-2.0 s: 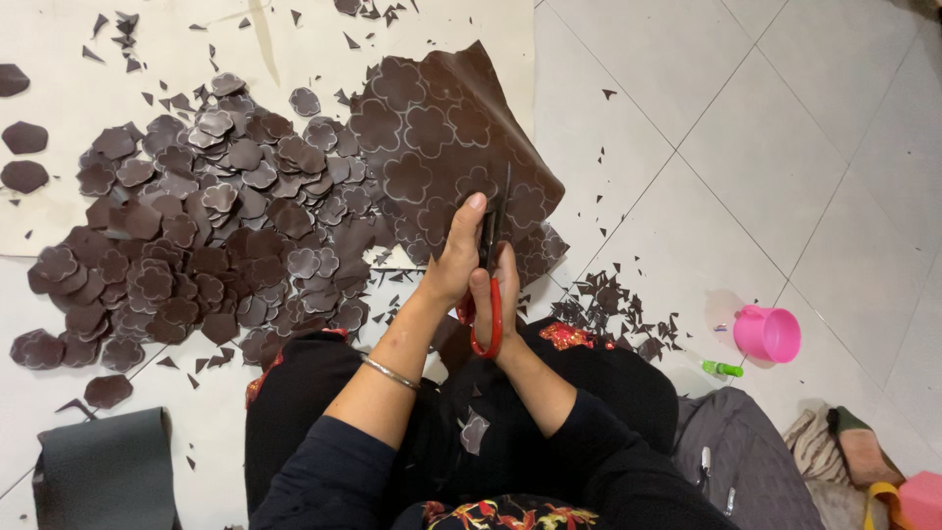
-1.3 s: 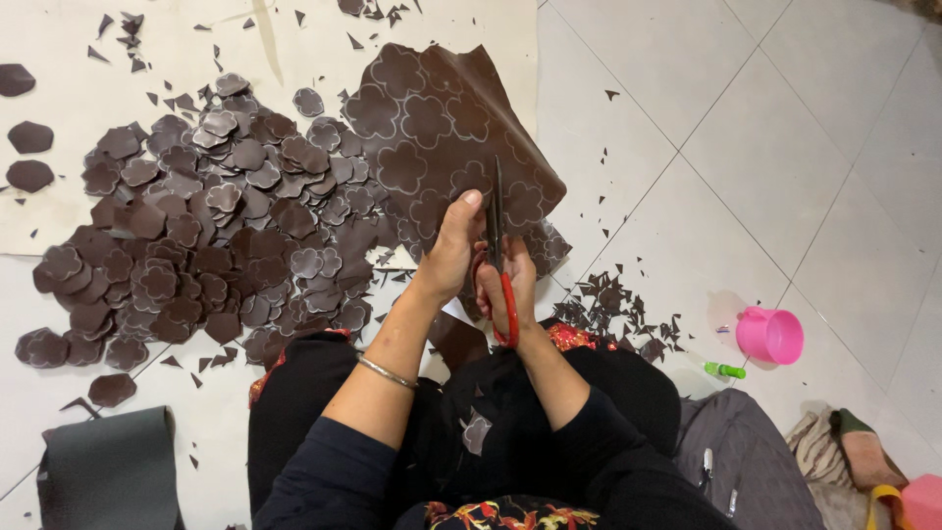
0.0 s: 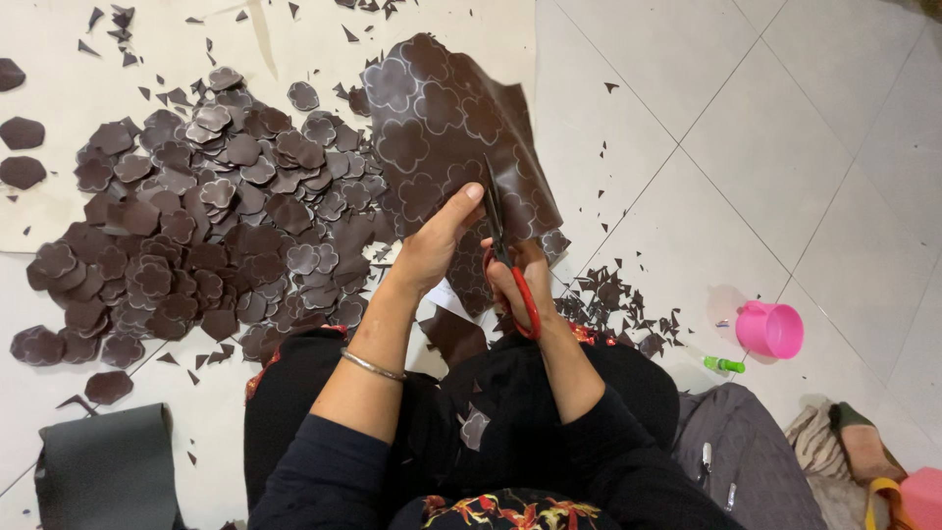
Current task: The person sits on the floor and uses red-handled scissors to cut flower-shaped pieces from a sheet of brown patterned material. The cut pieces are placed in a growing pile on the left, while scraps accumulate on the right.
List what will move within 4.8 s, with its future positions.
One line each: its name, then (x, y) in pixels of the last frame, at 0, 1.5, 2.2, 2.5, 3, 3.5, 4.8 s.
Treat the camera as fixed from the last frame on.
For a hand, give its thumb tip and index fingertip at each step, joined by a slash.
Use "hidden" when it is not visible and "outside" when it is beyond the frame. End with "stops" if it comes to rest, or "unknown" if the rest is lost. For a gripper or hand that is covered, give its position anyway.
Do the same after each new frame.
red-handled scissors: (502, 258) (506, 257) (508, 260) (507, 257) (508, 290) (520, 265) (518, 262)
brown flower-patterned sheet: (449, 144) (459, 148) (462, 154) (454, 160) (409, 119) (459, 155) (480, 171)
left hand: (472, 189)/(499, 189) (467, 196)/(499, 199) (457, 200)/(475, 204) (465, 193)/(473, 180) (400, 151)/(406, 140) (433, 161)/(438, 156) (462, 192)/(465, 176)
right hand: (491, 264)/(489, 240) (504, 260)/(487, 251) (508, 265)/(486, 259) (508, 261)/(487, 258) (502, 302)/(491, 300) (528, 274)/(520, 276) (541, 273)/(499, 261)

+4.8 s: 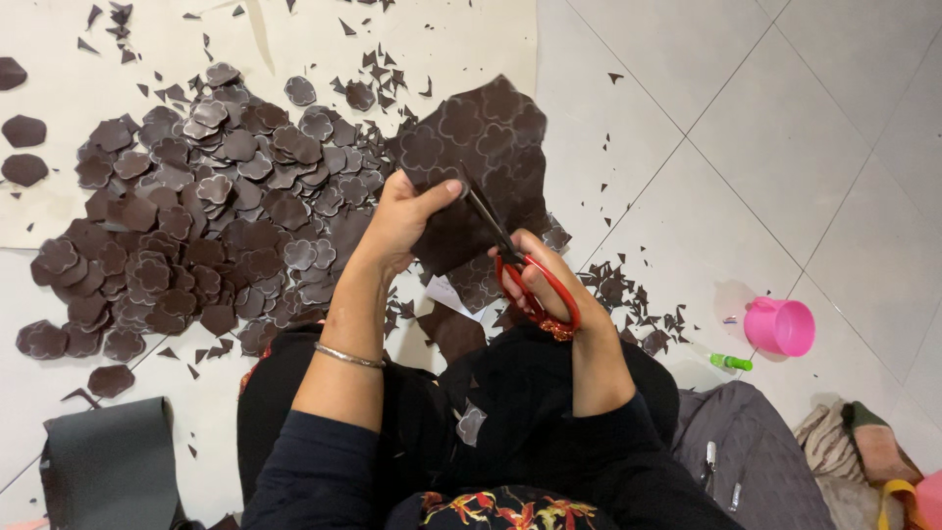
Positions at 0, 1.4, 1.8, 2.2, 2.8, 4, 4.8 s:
left hand: (456, 187)/(459, 170) (470, 201)/(473, 175) (477, 210)/(484, 190) (458, 171)/(452, 162) (458, 177)/(456, 173) (465, 187)/(462, 188) (467, 191)/(464, 190)
right hand: (534, 269)/(494, 256) (514, 281)/(498, 252) (515, 277)/(492, 249) (504, 272)/(495, 250) (512, 276)/(495, 253) (518, 280)/(500, 254) (512, 272)/(496, 256)

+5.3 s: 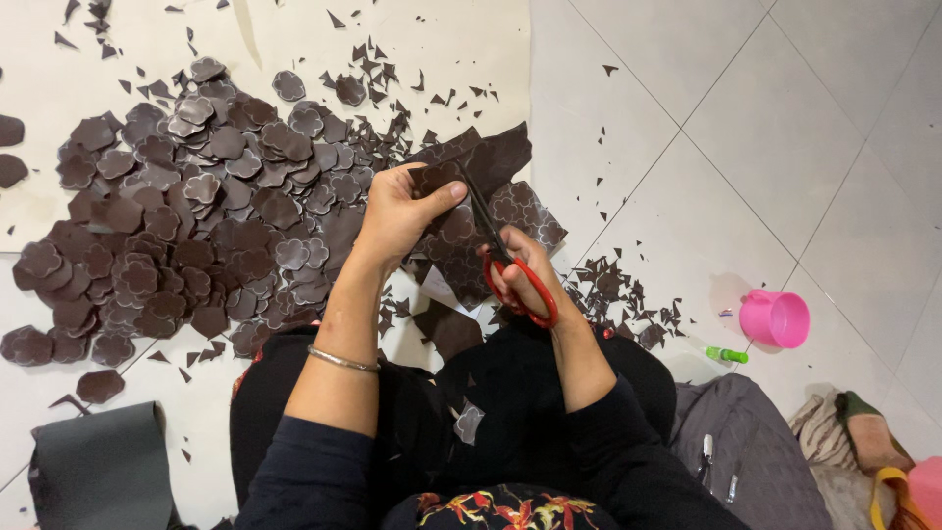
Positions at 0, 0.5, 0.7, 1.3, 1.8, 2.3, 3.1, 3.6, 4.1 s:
red-handled scissors: (500, 253) (499, 251) (500, 251) (503, 246) (520, 222) (498, 233) (508, 228) (494, 239) (488, 243)
brown flower-patterned sheet: (468, 171) (472, 179) (470, 178) (459, 195) (439, 178) (440, 170) (428, 174) stops
left hand: (461, 190)/(459, 187) (467, 199)/(462, 200) (466, 198)/(461, 197) (473, 216)/(472, 214) (417, 156)/(423, 163) (435, 169)/(432, 159) (432, 163)/(422, 156) (433, 166)/(420, 154) (462, 181)/(432, 153)
right hand: (510, 268)/(484, 253) (507, 263)/(485, 256) (505, 260)/(486, 254) (525, 257)/(481, 254) (531, 229)/(498, 213) (481, 243)/(483, 213) (489, 232)/(487, 213) (482, 259)/(474, 213) (475, 266)/(466, 213)

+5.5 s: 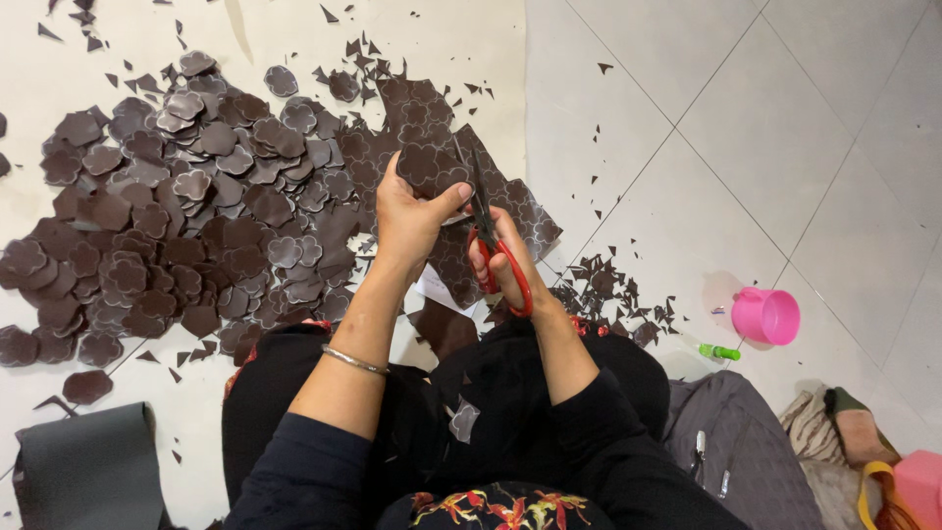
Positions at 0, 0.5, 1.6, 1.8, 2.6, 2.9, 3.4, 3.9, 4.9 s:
brown flower-patterned sheet: (431, 171) (430, 171) (426, 172) (424, 171) (424, 173) (418, 172) (395, 168) (413, 170) (422, 175)
left hand: (467, 187)/(440, 153) (464, 187)/(438, 152) (458, 186)/(437, 156) (456, 186)/(436, 157) (452, 182)/(437, 167) (443, 176)/(428, 158) (413, 157)/(404, 152) (438, 167)/(430, 162) (449, 179)/(441, 172)
right hand: (501, 260)/(468, 209) (497, 255)/(470, 219) (517, 258)/(472, 212) (505, 253)/(470, 211) (489, 261)/(457, 210) (495, 250)/(471, 202) (487, 260)/(469, 218) (499, 255)/(469, 214) (533, 249)/(469, 209)

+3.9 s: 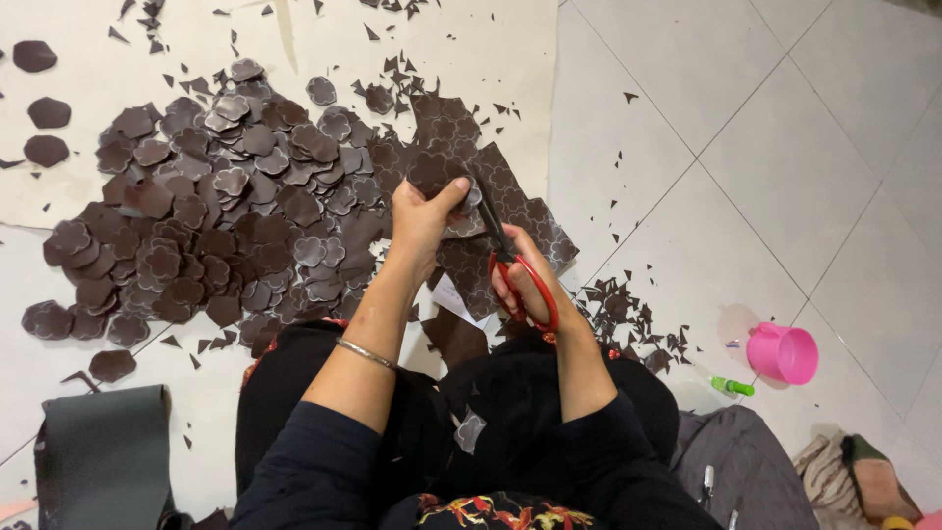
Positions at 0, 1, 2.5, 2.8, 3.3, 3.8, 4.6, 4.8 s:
red-handled scissors: (505, 253) (505, 251) (508, 252) (509, 252) (509, 243) (556, 229) (480, 263) (475, 263)
brown flower-patterned sheet: (439, 181) (447, 187) (450, 183) (453, 185) (454, 194) (501, 220) (435, 157) (423, 149)
left hand: (463, 180)/(455, 175) (472, 192)/(465, 185) (474, 193)/(467, 182) (476, 197)/(469, 183) (473, 197)/(468, 187) (486, 211)/(491, 218) (402, 139)/(425, 142) (384, 126)/(417, 129)
right hand: (517, 268)/(489, 227) (550, 264)/(489, 222) (531, 268)/(496, 214) (536, 267)/(498, 215) (524, 260)/(497, 221) (521, 232)/(538, 206) (468, 279)/(487, 228) (468, 280)/(484, 230)

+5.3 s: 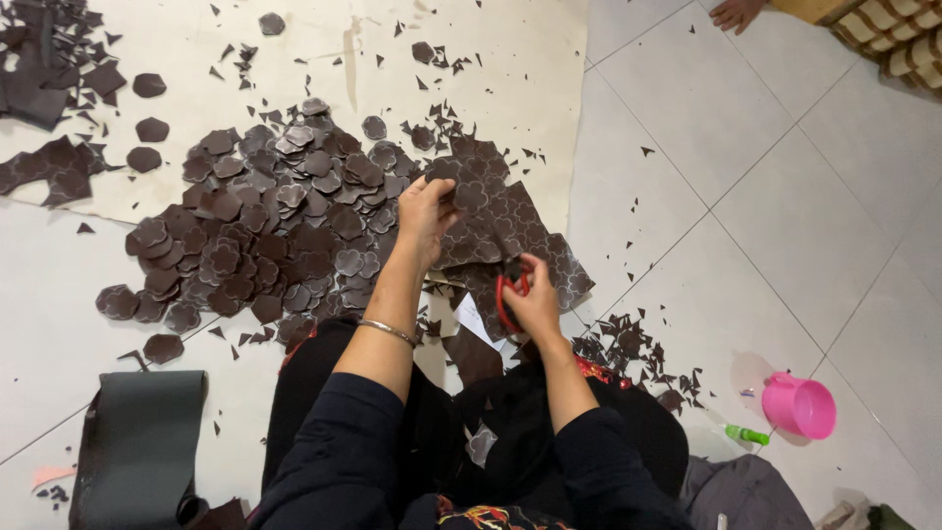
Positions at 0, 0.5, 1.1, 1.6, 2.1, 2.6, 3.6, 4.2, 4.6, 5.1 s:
red-handled scissors: (511, 280) (533, 255) (525, 258) (522, 264) (526, 270) (525, 272) (521, 273) (526, 268) (526, 267) (537, 260)
brown flower-patterned sheet: (446, 180) (492, 217) (490, 214) (488, 215) (488, 216) (489, 216) (489, 216) (493, 224) (495, 226) (493, 232)
left hand: (454, 170)/(456, 169) (494, 205)/(497, 204) (499, 206)/(497, 207) (497, 208)/(489, 213) (499, 211)/(490, 220) (502, 211)/(497, 218) (502, 213)/(490, 221) (508, 225)/(499, 233) (508, 227)/(500, 230) (500, 215)/(505, 225)
right hand: (498, 282)/(521, 247) (517, 268)/(527, 234) (537, 289)/(515, 244) (535, 296)/(520, 242) (516, 293)/(524, 239) (519, 283)/(523, 248) (507, 283)/(507, 262) (523, 275)/(508, 262) (533, 274)/(506, 270) (521, 267)/(526, 259)

